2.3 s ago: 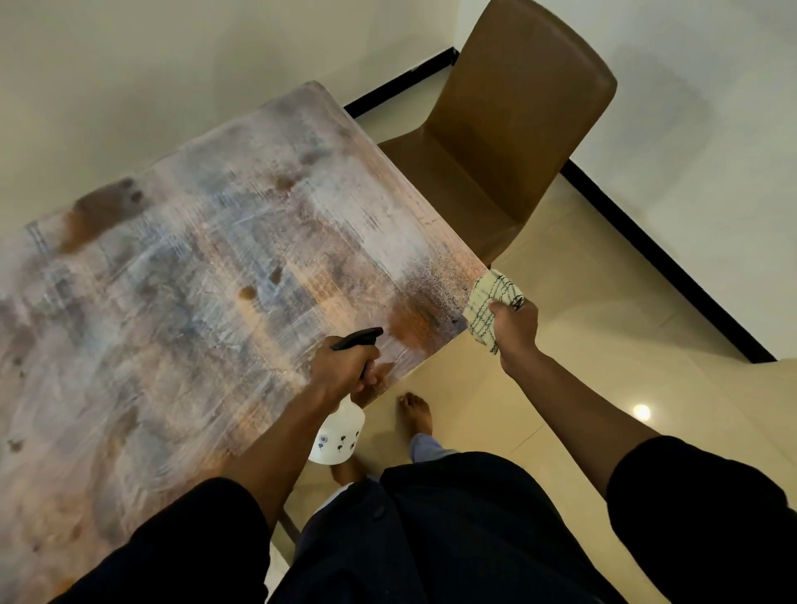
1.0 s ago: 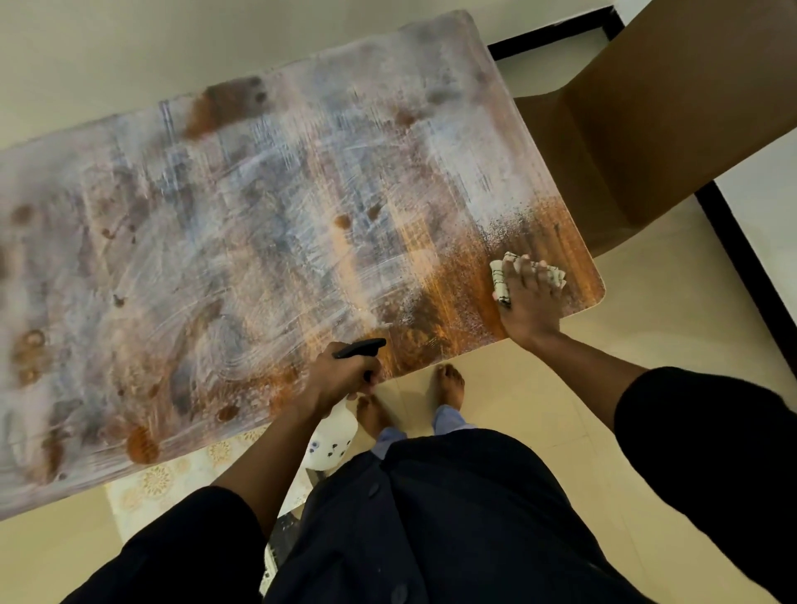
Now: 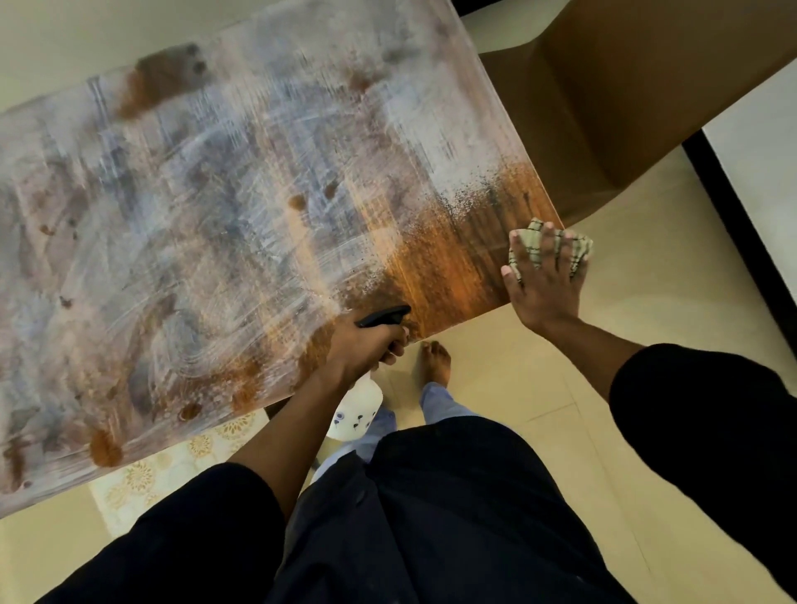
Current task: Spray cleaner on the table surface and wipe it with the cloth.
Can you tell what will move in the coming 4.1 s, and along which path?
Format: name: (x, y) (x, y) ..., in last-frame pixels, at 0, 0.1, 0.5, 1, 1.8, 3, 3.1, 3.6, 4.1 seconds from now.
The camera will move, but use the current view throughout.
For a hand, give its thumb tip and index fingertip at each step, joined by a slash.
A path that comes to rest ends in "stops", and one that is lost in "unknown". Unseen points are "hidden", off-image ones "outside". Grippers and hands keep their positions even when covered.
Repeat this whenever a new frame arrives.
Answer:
white spray bottle with black trigger: (359, 396) (367, 390) (379, 387) (378, 386) (318, 447) (216, 491) (206, 499) (180, 524) (156, 546)
folded checked cloth: (548, 252) (545, 253) (450, 287) (548, 236) (424, 268) (328, 307) (290, 333) (226, 355) (163, 403)
left hand: (401, 333)/(404, 329) (410, 328)/(411, 327) (419, 324)/(419, 321) (414, 320)/(416, 328) (329, 375)/(331, 368) (224, 418)/(222, 411) (215, 427)/(214, 419) (183, 451)/(172, 442) (145, 469)/(142, 461)
right hand: (512, 269)/(524, 235) (503, 270)/(517, 238) (427, 325)/(425, 284) (512, 256)/(532, 217) (400, 301)/(405, 254) (304, 339)/(308, 294) (274, 371)/(272, 325) (225, 392)/(211, 350) (171, 448)/(143, 412)

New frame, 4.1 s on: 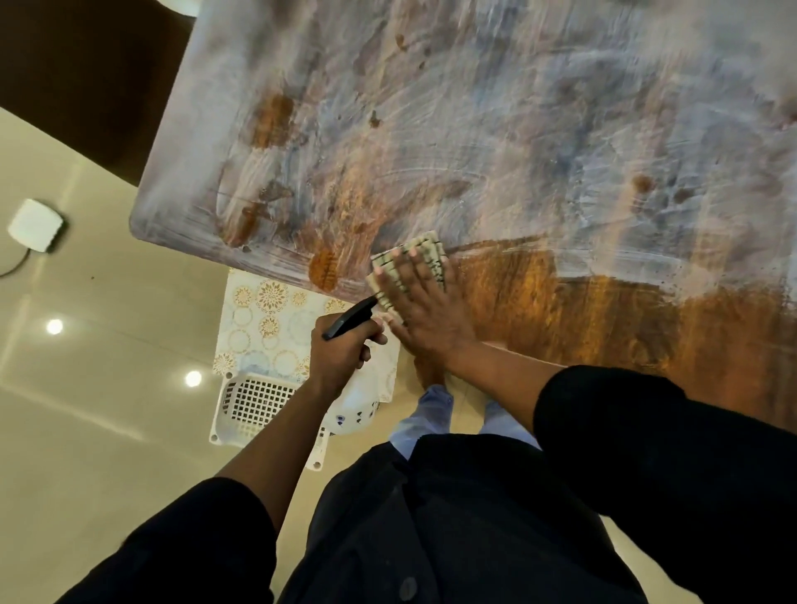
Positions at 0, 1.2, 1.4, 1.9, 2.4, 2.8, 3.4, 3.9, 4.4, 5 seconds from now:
white spray bottle with black trigger: (352, 392) (480, 359) (529, 354) (572, 342) (446, 403) (374, 412) (417, 391) (524, 425) (634, 458) (724, 421)
folded checked cloth: (407, 271) (582, 305) (718, 314) (646, 322) (505, 316) (411, 288) (515, 324) (700, 380) outside outside
left hand: (377, 321)/(382, 313) (528, 304)/(530, 313) (585, 302)/(581, 308) (617, 285)/(614, 292) (459, 330)/(467, 325) (390, 339)/(393, 327) (464, 333)/(466, 340) (587, 380)/(588, 377) (698, 414)/(695, 414) (793, 382)/outside
right hand: (386, 313)/(386, 266) (557, 340)/(564, 295) (678, 338)/(701, 295) (619, 367)/(623, 317) (499, 368)/(483, 323) (401, 338)/(387, 291) (495, 364)/(498, 318) (657, 406)/(681, 364) (776, 413)/outside outside

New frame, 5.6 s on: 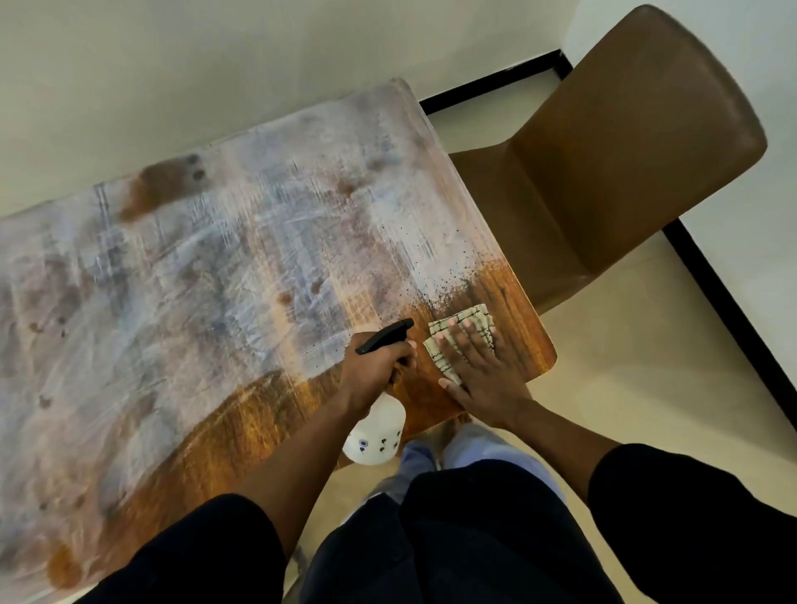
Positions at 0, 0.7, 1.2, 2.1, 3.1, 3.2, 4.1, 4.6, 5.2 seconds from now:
white spray bottle with black trigger: (377, 412) (371, 363) (386, 353) (384, 377) (384, 372) (377, 370) (332, 353) (358, 317) (374, 267)
folded checked cloth: (461, 339) (444, 302) (478, 263) (411, 288) (410, 317) (408, 321) (395, 285) (442, 221) (413, 150)
left hand: (408, 345)/(412, 354) (381, 297)/(385, 284) (399, 288)/(400, 268) (388, 312)/(385, 305) (383, 309)/(389, 316) (379, 308)/(387, 314) (346, 293)/(350, 284) (364, 263)/(370, 258) (375, 218)/(379, 228)
right hand: (444, 378)/(443, 338) (439, 343)/(427, 304) (453, 291)/(462, 253) (405, 328)/(393, 291) (415, 366)/(394, 328) (419, 367)/(394, 332) (378, 318)/(381, 280) (413, 255)/(426, 219) (395, 176)/(399, 141)

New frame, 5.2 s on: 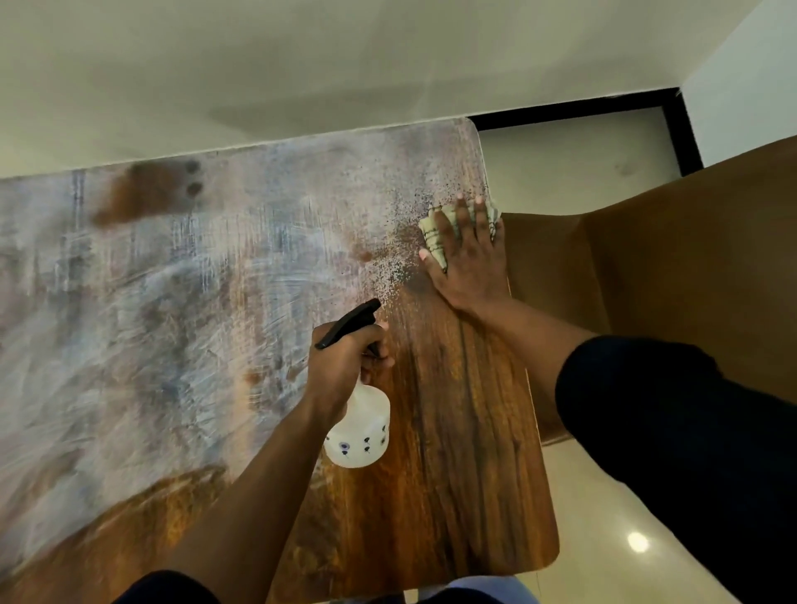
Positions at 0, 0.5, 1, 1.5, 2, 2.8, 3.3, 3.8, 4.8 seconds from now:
white spray bottle with black trigger: (360, 401) (374, 397) (362, 409) (367, 378) (354, 322) (344, 294) (355, 289) (355, 291) (334, 311)
folded checked cloth: (458, 229) (471, 336) (445, 196) (447, 257) (466, 252) (464, 164) (450, 181) (405, 164) (388, 205)
left hand: (381, 331)/(382, 344) (400, 325)/(403, 331) (387, 337)/(388, 351) (384, 302)/(386, 272) (372, 259)/(377, 227) (358, 232)/(361, 232) (367, 224)/(370, 229) (366, 228)/(368, 200) (341, 249)/(345, 238)
right hand: (426, 257)/(445, 211) (442, 366)/(456, 319) (413, 220)/(431, 175) (420, 284)/(435, 240) (436, 273)/(456, 230) (432, 184)/(453, 144) (423, 204)/(439, 163) (373, 191)/(386, 148) (376, 238)/(371, 193)

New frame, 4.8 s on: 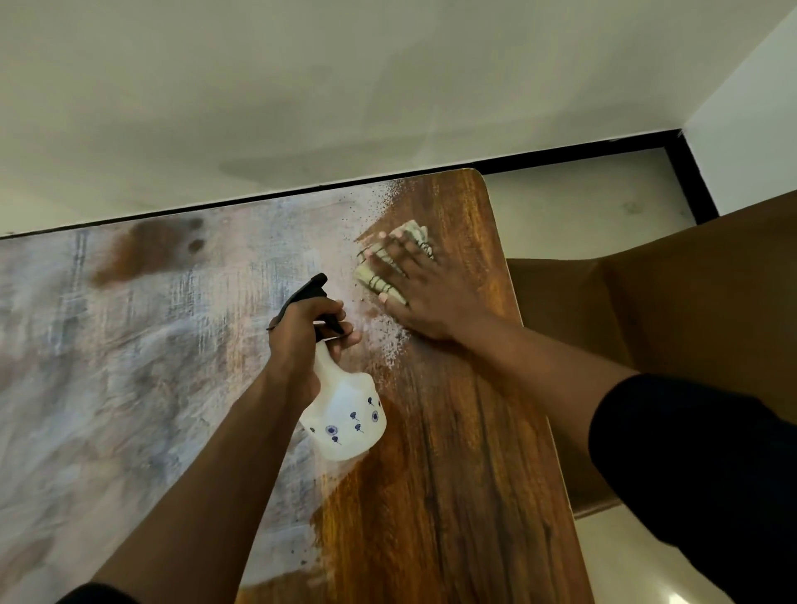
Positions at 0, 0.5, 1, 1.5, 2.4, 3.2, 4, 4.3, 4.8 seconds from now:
white spray bottle with black trigger: (336, 384) (323, 383) (258, 367) (217, 356) (190, 348) (172, 366) (154, 375) (214, 365) (231, 364)
folded checked cloth: (395, 259) (391, 322) (438, 206) (294, 243) (410, 211) (319, 209) (315, 205) (434, 190) (334, 212)
left hand: (345, 312)/(348, 305) (330, 311)/(322, 272) (271, 294)/(269, 262) (236, 282)/(233, 275) (215, 280)/(221, 272) (195, 298)/(205, 290) (181, 306)/(188, 283) (236, 300)/(249, 275) (251, 294)/(261, 283)
right hand: (383, 294)/(376, 247) (370, 366)/(367, 317) (406, 225)/(425, 188) (283, 273)/(281, 231) (385, 234)/(403, 192) (297, 230)/(312, 190) (293, 225)/(308, 187) (404, 204)/(429, 172) (303, 237)/(323, 194)

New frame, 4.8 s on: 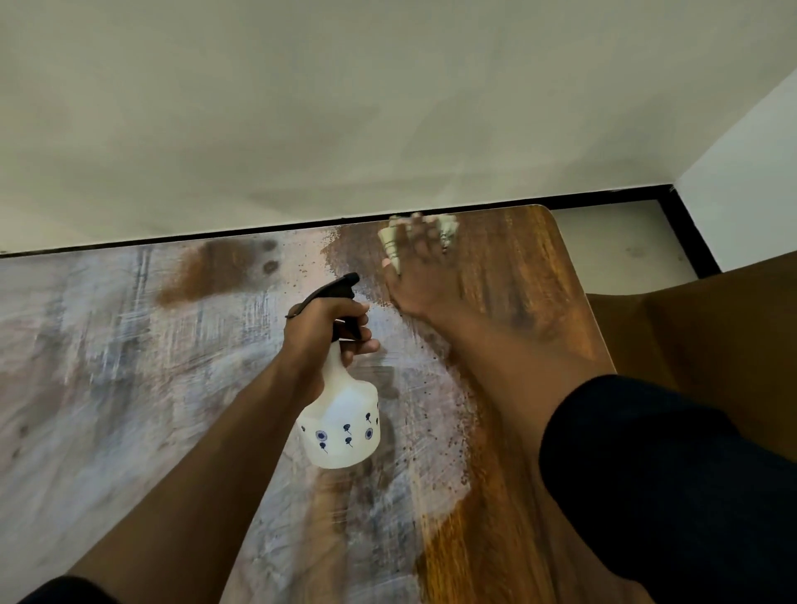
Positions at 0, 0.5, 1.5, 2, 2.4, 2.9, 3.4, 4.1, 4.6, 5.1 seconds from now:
white spray bottle with black trigger: (337, 389) (303, 409) (135, 435) (66, 439) (39, 462) (18, 469) (36, 469) (7, 485) outside outside
folded checked cloth: (418, 238) (428, 254) (373, 241) (197, 309) (321, 239) (192, 271) (259, 254) (216, 247) (40, 337) (195, 255)
left hand: (364, 314)/(367, 304) (329, 335)/(332, 322) (162, 348)/(161, 320) (88, 354)/(86, 359) (61, 376)/(50, 387) (50, 377)/(45, 387) (66, 377)/(58, 390) (10, 393)/(22, 381) outside outside
right hand: (387, 261)/(406, 221) (408, 278)/(417, 236) (340, 260)/(367, 226) (179, 351)/(187, 300) (284, 259)/(314, 222) (170, 301)/(184, 256) (225, 274)/(250, 234) (189, 270)/(211, 229) (24, 380)/(22, 329) (168, 284)/(189, 240)

